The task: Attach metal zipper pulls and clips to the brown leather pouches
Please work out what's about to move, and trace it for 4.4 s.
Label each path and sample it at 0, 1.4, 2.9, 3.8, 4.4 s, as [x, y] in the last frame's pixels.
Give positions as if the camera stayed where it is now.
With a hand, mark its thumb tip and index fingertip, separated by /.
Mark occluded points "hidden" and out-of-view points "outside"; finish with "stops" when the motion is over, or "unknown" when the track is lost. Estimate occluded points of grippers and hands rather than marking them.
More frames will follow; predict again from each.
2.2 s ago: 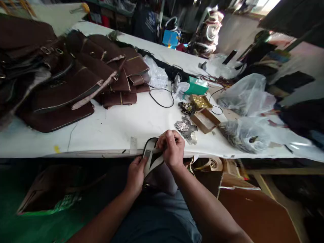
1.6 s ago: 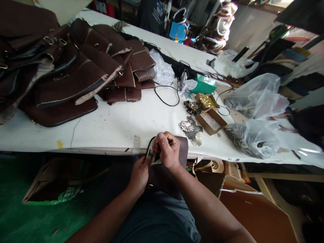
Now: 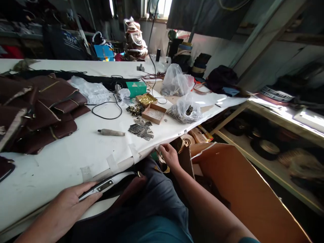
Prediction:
brown leather pouch: hidden [122, 180] [116, 182] [116, 184] [119, 184]
beige tape strip: [163, 162] [165, 165] [151, 185] [149, 185] [150, 187]
right hand: [158, 144]/[158, 147] [158, 149]/[160, 152] [123, 163]/[127, 163] [122, 161]/[126, 160] [123, 167]/[126, 168]

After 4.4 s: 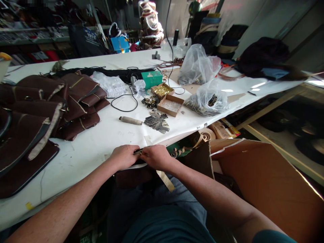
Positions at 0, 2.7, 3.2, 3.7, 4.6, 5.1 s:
brown leather pouch: [21, 138] [5, 117] [109, 148] [95, 144] [78, 149] [78, 149]
brown leather pouch: hidden [44, 130] [134, 129] [113, 130] stops
beige tape strip: [165, 180] [176, 163] stops
gold metal clasp: hidden hidden hidden [142, 100] [121, 138] [118, 156]
left hand: [141, 154]/[138, 155] [17, 139]/[20, 133] [118, 157]/[127, 150] [109, 155]/[110, 147] [116, 143]/[115, 137] [116, 158]/[119, 153]
right hand: [140, 158]/[143, 159] [181, 137]/[182, 135] [152, 107]/[152, 105] [142, 101]/[141, 98] [123, 130]/[121, 133] [119, 154]/[115, 152]

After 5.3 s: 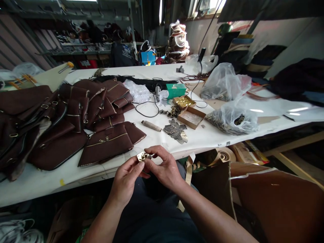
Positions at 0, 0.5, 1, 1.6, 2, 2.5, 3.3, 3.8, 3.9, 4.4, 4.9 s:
brown leather pouch: [106, 144] [106, 144] [106, 144] [106, 144] [106, 144] [106, 144] [110, 143] [113, 148] [115, 149] [120, 154] [124, 158]
gold metal clasp: [143, 156] [145, 158] [147, 163] [148, 161] [146, 161] [141, 164] [142, 149] [143, 151] stops
left hand: [143, 162]/[146, 157] [140, 156]/[141, 161] [144, 157]/[144, 166] [141, 155]/[146, 163] [142, 161]/[146, 160] [137, 162]/[140, 161] [110, 137]/[103, 129] [110, 138]/[102, 136] [111, 139]/[103, 135] [112, 142]/[105, 137] [115, 146]/[110, 141]
right hand: [144, 159]/[144, 152] [146, 167]/[146, 155] [148, 159]/[148, 157] [151, 159]/[150, 161] [148, 162]/[147, 162] [141, 163]/[140, 167] [143, 147]/[145, 153] [145, 149]/[146, 154] [145, 149]/[146, 154] [146, 151]/[146, 155] [145, 152]/[146, 155]

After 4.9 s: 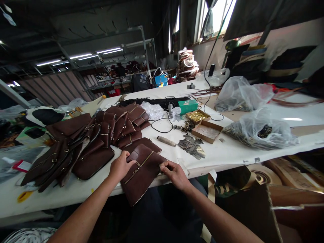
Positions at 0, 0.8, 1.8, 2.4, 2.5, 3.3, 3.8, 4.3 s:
brown leather pouch: [142, 173] [148, 182] [151, 188] [152, 200] [153, 199] [152, 200] [150, 207] [145, 201]
gold metal clasp: [160, 167] [150, 169] [153, 173] [160, 176] [161, 175] [157, 182] [151, 184] [148, 181]
left hand: [134, 160]/[130, 156] [143, 174]/[148, 168] [151, 178]/[157, 164] [152, 182]/[158, 170] [152, 182]/[158, 170] [154, 186]/[157, 175] [148, 181]/[151, 174] [146, 183]/[149, 172]
right hand: [160, 167]/[161, 170] [152, 169]/[150, 172] [156, 174]/[154, 177] [158, 178]/[159, 176] [158, 177]/[160, 176] [155, 189]/[158, 181] [153, 177]/[154, 166] [149, 178]/[155, 183]

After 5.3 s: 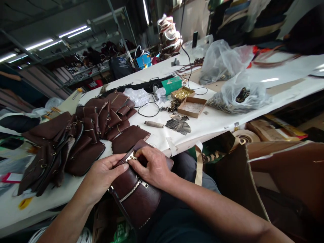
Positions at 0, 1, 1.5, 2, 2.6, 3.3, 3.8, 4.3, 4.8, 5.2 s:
brown leather pouch: [139, 186] [120, 168] [147, 158] [145, 157] stops
gold metal clasp: [131, 157] [135, 165] hidden hidden hidden hidden hidden hidden hidden hidden
small metal backing plate: hidden hidden hidden hidden [167, 125] [162, 127] [154, 151] [156, 155] stops
left hand: [130, 163]/[130, 154] [139, 213]/[137, 172] [162, 182]/[161, 163] [163, 177]/[160, 157] stops
right hand: [129, 160]/[136, 159] [133, 173]/[135, 166] [163, 155]/[165, 156] [162, 154]/[164, 157] [168, 121]/[169, 119] [163, 126]/[164, 126] [152, 148]/[155, 149] [156, 152]/[157, 153] [155, 136]/[156, 134] [149, 125]/[150, 123]

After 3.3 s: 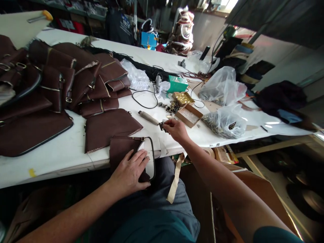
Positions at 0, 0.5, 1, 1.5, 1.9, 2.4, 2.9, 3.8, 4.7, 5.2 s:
brown leather pouch: [131, 157] [130, 158] [130, 158] [131, 157] [132, 157] [130, 156] [130, 158] [132, 159] [165, 179] [157, 173]
hand tool with wrapped handle: [149, 118] [149, 118] [149, 118] [149, 118] [147, 115] [152, 138] [153, 146] [161, 149] [155, 155] [153, 146]
small metal backing plate: [162, 126] [149, 151] [148, 155] [150, 155] [149, 155] [150, 158] [150, 158] [151, 158] [145, 162] [142, 164]
left hand: [151, 183]/[151, 159] [150, 183]/[149, 159] [149, 181]/[150, 158] [151, 183]/[151, 159] [151, 182]/[152, 158] [151, 182]/[151, 159] [151, 182]/[152, 158] [150, 183]/[151, 159] [152, 175]/[150, 177] [146, 163]/[149, 168]
right hand: [163, 125]/[164, 126] [149, 148]/[150, 149] [148, 152]/[149, 154] [154, 134]/[154, 131] [147, 118]/[147, 115] [151, 123]/[150, 132] [147, 140]/[149, 147] [156, 147]/[158, 153] [160, 166]/[157, 163] [143, 143]/[147, 146]

